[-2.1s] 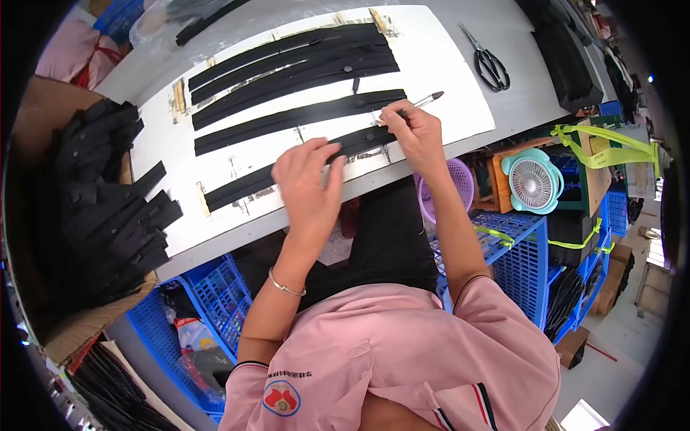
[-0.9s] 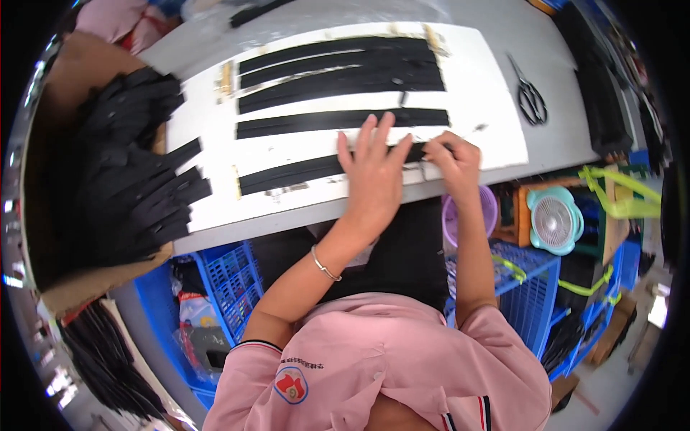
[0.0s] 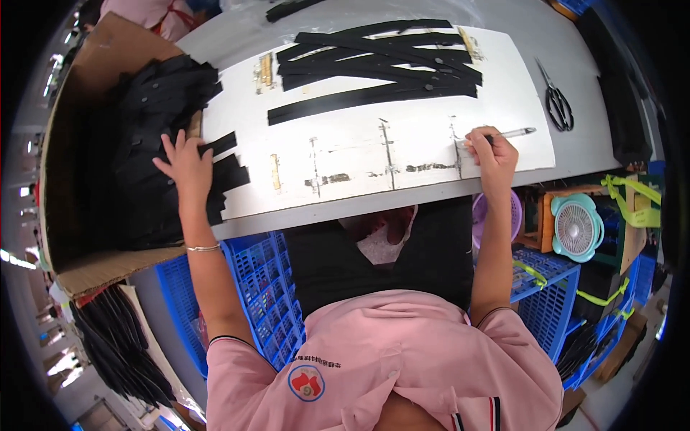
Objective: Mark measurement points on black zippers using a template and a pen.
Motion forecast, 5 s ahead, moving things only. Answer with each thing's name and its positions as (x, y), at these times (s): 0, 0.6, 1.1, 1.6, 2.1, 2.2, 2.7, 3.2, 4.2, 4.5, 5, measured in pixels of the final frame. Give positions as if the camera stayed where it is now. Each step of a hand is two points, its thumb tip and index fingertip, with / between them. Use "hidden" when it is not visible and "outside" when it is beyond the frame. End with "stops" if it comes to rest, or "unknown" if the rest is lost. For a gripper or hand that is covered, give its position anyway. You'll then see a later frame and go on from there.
clear marking pen: (498, 136) (446, 189) (487, 194) (494, 189) (358, 148) (357, 147) (358, 152) (395, 150) (427, 145) (419, 148) (502, 133)
black zipper: (199, 151) (364, 165) (381, 153) (365, 160) (355, 165) (352, 165) (352, 166) (358, 162) (369, 160) (373, 158) (383, 157)
left hand: (203, 154)/(199, 144) (413, 156)/(411, 145) (345, 186)/(337, 158) (333, 200)/(309, 171) (339, 200)/(313, 170) (339, 200)/(313, 171) (338, 200)/(312, 170) (336, 201)/(311, 171) (382, 170)/(380, 161) (383, 169)/(380, 162) (376, 172)/(375, 163)
right hand: (473, 133)/(468, 136) (441, 167)/(446, 145) (479, 167)/(484, 148) (482, 158)/(482, 138) (325, 155)/(328, 152) (327, 155)/(329, 149) (327, 162)/(329, 162) (354, 158)/(350, 161) (396, 144)/(397, 148) (392, 150)/(396, 155) (475, 127)/(467, 133)

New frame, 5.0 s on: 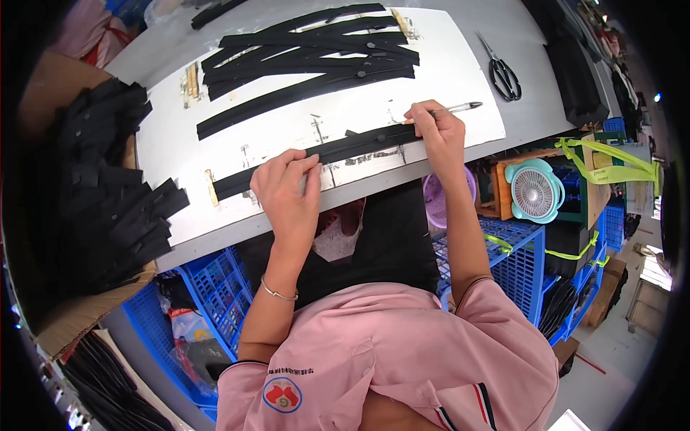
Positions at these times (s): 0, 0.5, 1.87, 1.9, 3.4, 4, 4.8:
clear marking pen: (445, 111) (424, 118) (449, 119) (447, 119) (171, 201) (263, 179) (440, 153)
black zipper: (318, 155) (321, 154) (309, 44) (307, 44) (305, 52) stops
black zipper: hidden hidden hidden hidden (136, 231) (157, 210) (309, 159)
left hand: (316, 170)/(313, 161) (386, 144)/(384, 134) (357, 71)/(333, 40) (359, 72)/(332, 42) (159, 214)/(167, 205) (192, 225)/(198, 227) (300, 194)/(283, 166)
right hand: (416, 108)/(408, 115) (399, 116)/(394, 120) (422, 116)/(414, 123) (422, 115)/(414, 122) (156, 205)/(148, 192) (244, 172)/(233, 157) (416, 136)/(417, 124)

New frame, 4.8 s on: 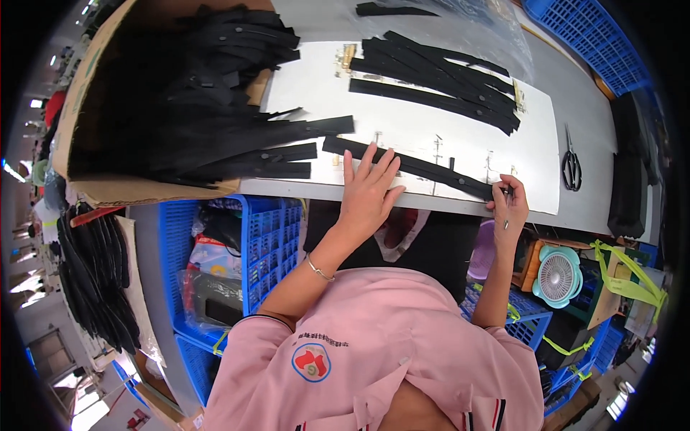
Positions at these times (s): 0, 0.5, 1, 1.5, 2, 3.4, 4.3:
clear marking pen: (507, 207) (523, 217) (497, 218) (503, 217) (423, 152) (472, 164) (463, 164)
black zipper: (415, 166) (432, 172) (426, 168) stops
left hand: (399, 188)/(397, 161) (380, 193)/(364, 155) (366, 190)/(351, 152) (371, 189)/(361, 155) (382, 191)/(368, 156) (380, 191)/(366, 155) (429, 199)/(425, 168)
right hand: (495, 186)/(500, 178) (513, 194)/(520, 185) (499, 197)/(508, 191) (499, 200)/(506, 189) (393, 147)/(391, 145) (450, 154)/(444, 156) (443, 158)/(441, 163)

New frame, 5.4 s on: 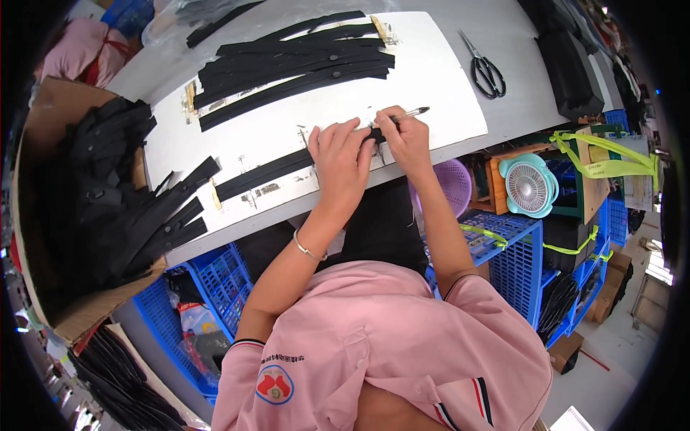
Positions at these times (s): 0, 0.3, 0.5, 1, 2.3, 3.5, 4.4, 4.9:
clear marking pen: (400, 116) (390, 121) (400, 119) (394, 121) hidden (420, 141) (294, 144) (281, 153)
black zipper: (310, 156) (311, 157) (311, 157) (310, 155) (295, 107) stops
black zipper: (162, 207) (162, 207) (162, 207) (162, 207) (162, 207) (279, 175) (305, 158) (294, 163)
left hand: (369, 145)/(367, 132) (369, 145)/(368, 137) (368, 144)/(367, 136) (368, 145)/(366, 132) (316, 128)/(318, 128) (284, 191)/(256, 169) (272, 201)/(247, 182) (275, 201)/(248, 183)
right hand: (378, 115)/(377, 119) (374, 119)/(375, 120) (377, 120)/(377, 125) (378, 127)/(379, 132) (410, 86)/(407, 78) (409, 139)/(407, 121) (263, 154)/(258, 154) (257, 165)/(260, 162)

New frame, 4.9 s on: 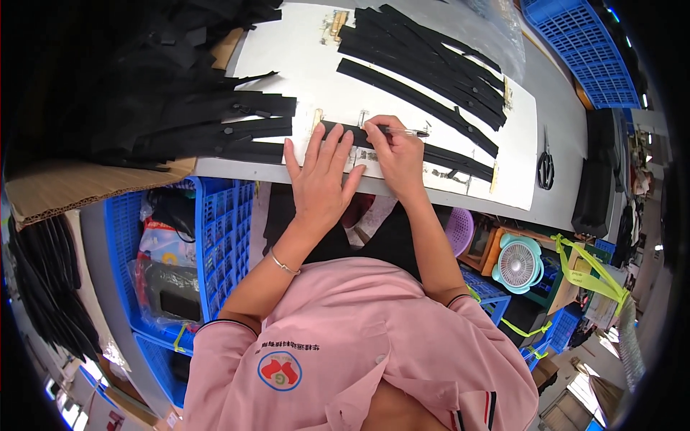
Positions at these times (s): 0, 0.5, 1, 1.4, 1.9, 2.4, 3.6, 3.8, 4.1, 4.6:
clear marking pen: (397, 131) (392, 130) (407, 158) (452, 173) (449, 175) (456, 153) (449, 148) (442, 147) (449, 150) (445, 152)
left hand: (359, 168)/(348, 136) (357, 165)/(346, 133) (365, 169)/(353, 138) (362, 164)/(350, 134) (416, 153)/(414, 147) (415, 151)/(411, 148) (407, 153)/(411, 145) stops
right hand: (367, 126)/(368, 125) (362, 133)/(365, 133) (379, 141)/(379, 135) (434, 155)/(439, 145) (432, 155)/(436, 145) (443, 136)/(441, 128) (427, 138)/(427, 141) (425, 137)/(427, 138) (427, 143)/(426, 148) (424, 148)/(422, 151)

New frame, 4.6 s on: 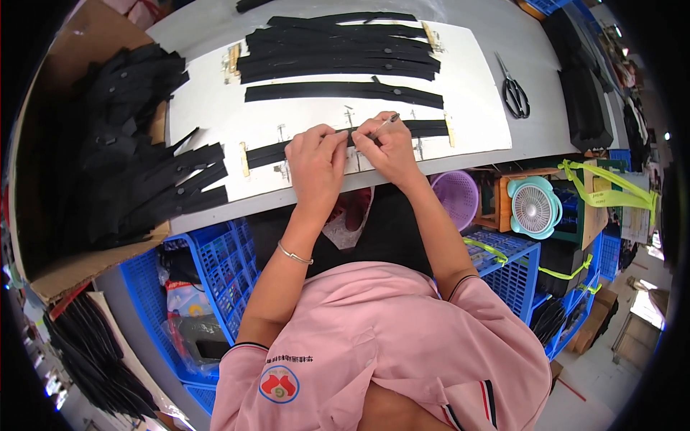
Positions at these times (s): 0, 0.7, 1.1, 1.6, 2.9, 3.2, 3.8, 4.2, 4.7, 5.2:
clear marking pen: (381, 128) (446, 124) (438, 126) (442, 126) (457, 121) (457, 122) (448, 132) (419, 176) (445, 173) (364, 135)
black zipper: (347, 137) (345, 142) (343, 139) (341, 139) (340, 71) stops
black zipper: hidden hidden hidden hidden hidden hidden (245, 138) (318, 148) (348, 140) (344, 137)
left hand: (344, 144)/(344, 137) (378, 141)/(375, 131) (405, 135)/(403, 128) (406, 135)/(404, 127) (222, 138)/(221, 134) (239, 125)/(241, 119) (308, 118)/(307, 113) (356, 137)/(358, 121) (294, 180)/(279, 154) (298, 177)/(278, 154)
right hand: (356, 135)/(357, 138) (414, 116)/(417, 119) (411, 119)/(415, 120) (416, 120)/(417, 127) (435, 111)/(432, 117) (432, 112)/(430, 118) (428, 117)/(428, 105) (408, 152)/(415, 131) (439, 147)/(443, 130) (321, 137)/(318, 131)

